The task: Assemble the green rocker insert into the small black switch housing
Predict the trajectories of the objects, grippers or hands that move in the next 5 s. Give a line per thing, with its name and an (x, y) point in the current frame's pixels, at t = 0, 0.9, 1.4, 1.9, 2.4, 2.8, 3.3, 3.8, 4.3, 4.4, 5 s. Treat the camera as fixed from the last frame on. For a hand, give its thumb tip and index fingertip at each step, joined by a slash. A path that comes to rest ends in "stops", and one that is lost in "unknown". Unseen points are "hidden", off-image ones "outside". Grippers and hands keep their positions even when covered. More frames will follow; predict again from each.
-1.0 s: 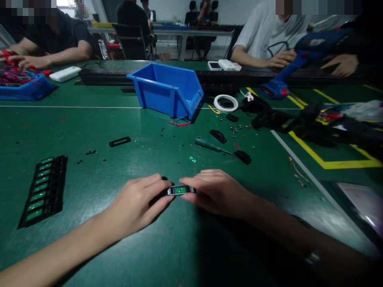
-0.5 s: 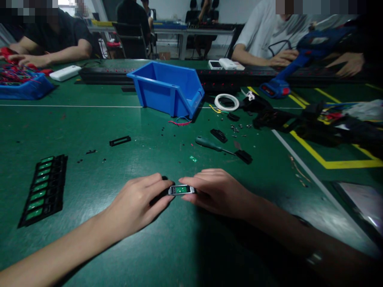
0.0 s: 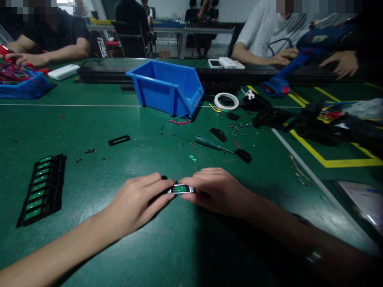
left hand: (170, 198)/(178, 186) (171, 197)/(179, 186) (170, 198)/(177, 187) (169, 195)/(175, 185) (168, 198)/(182, 184) (167, 198)/(181, 186) (169, 198)/(169, 188) (168, 193)/(167, 189) (168, 197)/(164, 194) (167, 197)/(165, 193) (166, 202)/(164, 200)
right hand: (185, 198)/(182, 190) (186, 196)/(181, 193) (184, 196)/(180, 187) (189, 195)/(183, 191) (189, 195)/(182, 189) (189, 195)/(184, 192) (189, 195)/(184, 192) (185, 195)/(188, 191) (186, 194)/(187, 193) (185, 197)/(188, 192) (185, 201)/(199, 201)

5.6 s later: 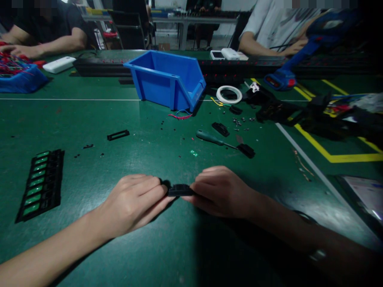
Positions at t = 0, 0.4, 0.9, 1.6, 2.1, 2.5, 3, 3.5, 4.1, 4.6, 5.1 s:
left hand: (167, 197)/(163, 200) (167, 199)/(166, 195) (165, 195)/(169, 185) (169, 199)/(183, 183) (167, 196)/(183, 182) (168, 196)/(181, 183) (168, 196)/(179, 181) (166, 195)/(179, 182) (164, 204)/(174, 195) (166, 201)/(177, 195) (167, 200)/(172, 198)
right hand: (186, 199)/(200, 198) (186, 197)/(197, 197) (185, 197)/(199, 195) (184, 194)/(190, 191) (185, 195)/(186, 189) (185, 194)/(184, 187) (185, 194)/(183, 184) (185, 194)/(185, 185) (185, 201)/(184, 192) (186, 202)/(186, 193) (184, 198)/(191, 196)

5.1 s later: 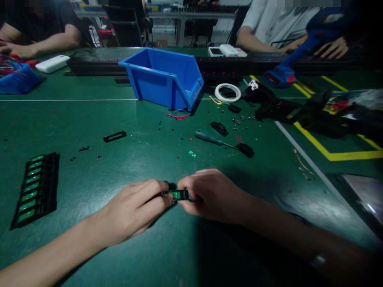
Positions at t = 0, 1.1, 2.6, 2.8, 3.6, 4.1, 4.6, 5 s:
small black switch housing with green insert: (177, 195) (175, 194) (172, 188) stops
left hand: (165, 204)/(170, 202) (161, 200)/(165, 202) (167, 196)/(170, 186) (167, 197)/(170, 186) (167, 195)/(169, 185) (167, 196)/(169, 187) (167, 196)/(168, 188) (168, 197)/(165, 192)
right hand: (182, 200)/(189, 198) (179, 202)/(185, 202) (184, 195)/(176, 186) (182, 196)/(176, 186) (181, 193)/(175, 183) stops

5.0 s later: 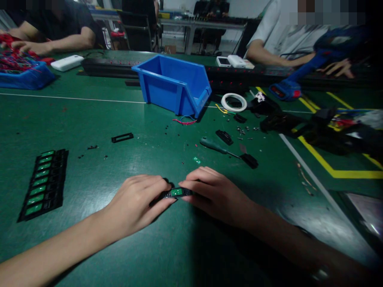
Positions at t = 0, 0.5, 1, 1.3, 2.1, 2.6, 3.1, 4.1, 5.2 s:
left hand: (173, 202)/(169, 197) (173, 203)/(172, 197) (173, 202)/(174, 197) (172, 202)/(172, 195) (171, 203)/(180, 193) (171, 202)/(171, 194) stops
right hand: (186, 200)/(181, 191) (185, 199)/(180, 191) (185, 200)/(181, 193) (185, 199)/(179, 192) (186, 199)/(180, 193) (187, 200)/(180, 189) (191, 199)/(178, 193) (189, 198)/(173, 196) (187, 199)/(182, 193)

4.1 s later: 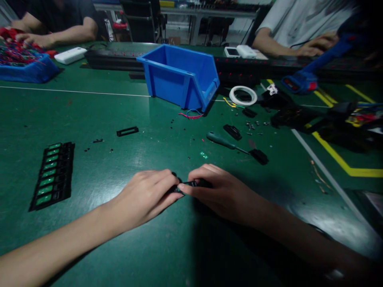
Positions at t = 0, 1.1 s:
right hand: (196, 192)/(180, 190) (194, 193)/(189, 187)

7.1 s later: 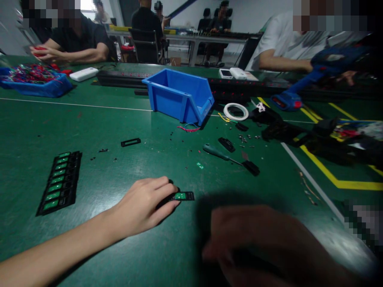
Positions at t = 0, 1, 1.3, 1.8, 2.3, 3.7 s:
left hand: (177, 203)/(178, 196) (176, 201)/(181, 194) (176, 202)/(181, 194) (176, 201)/(181, 194) (175, 201)/(181, 193) (174, 199)/(182, 190)

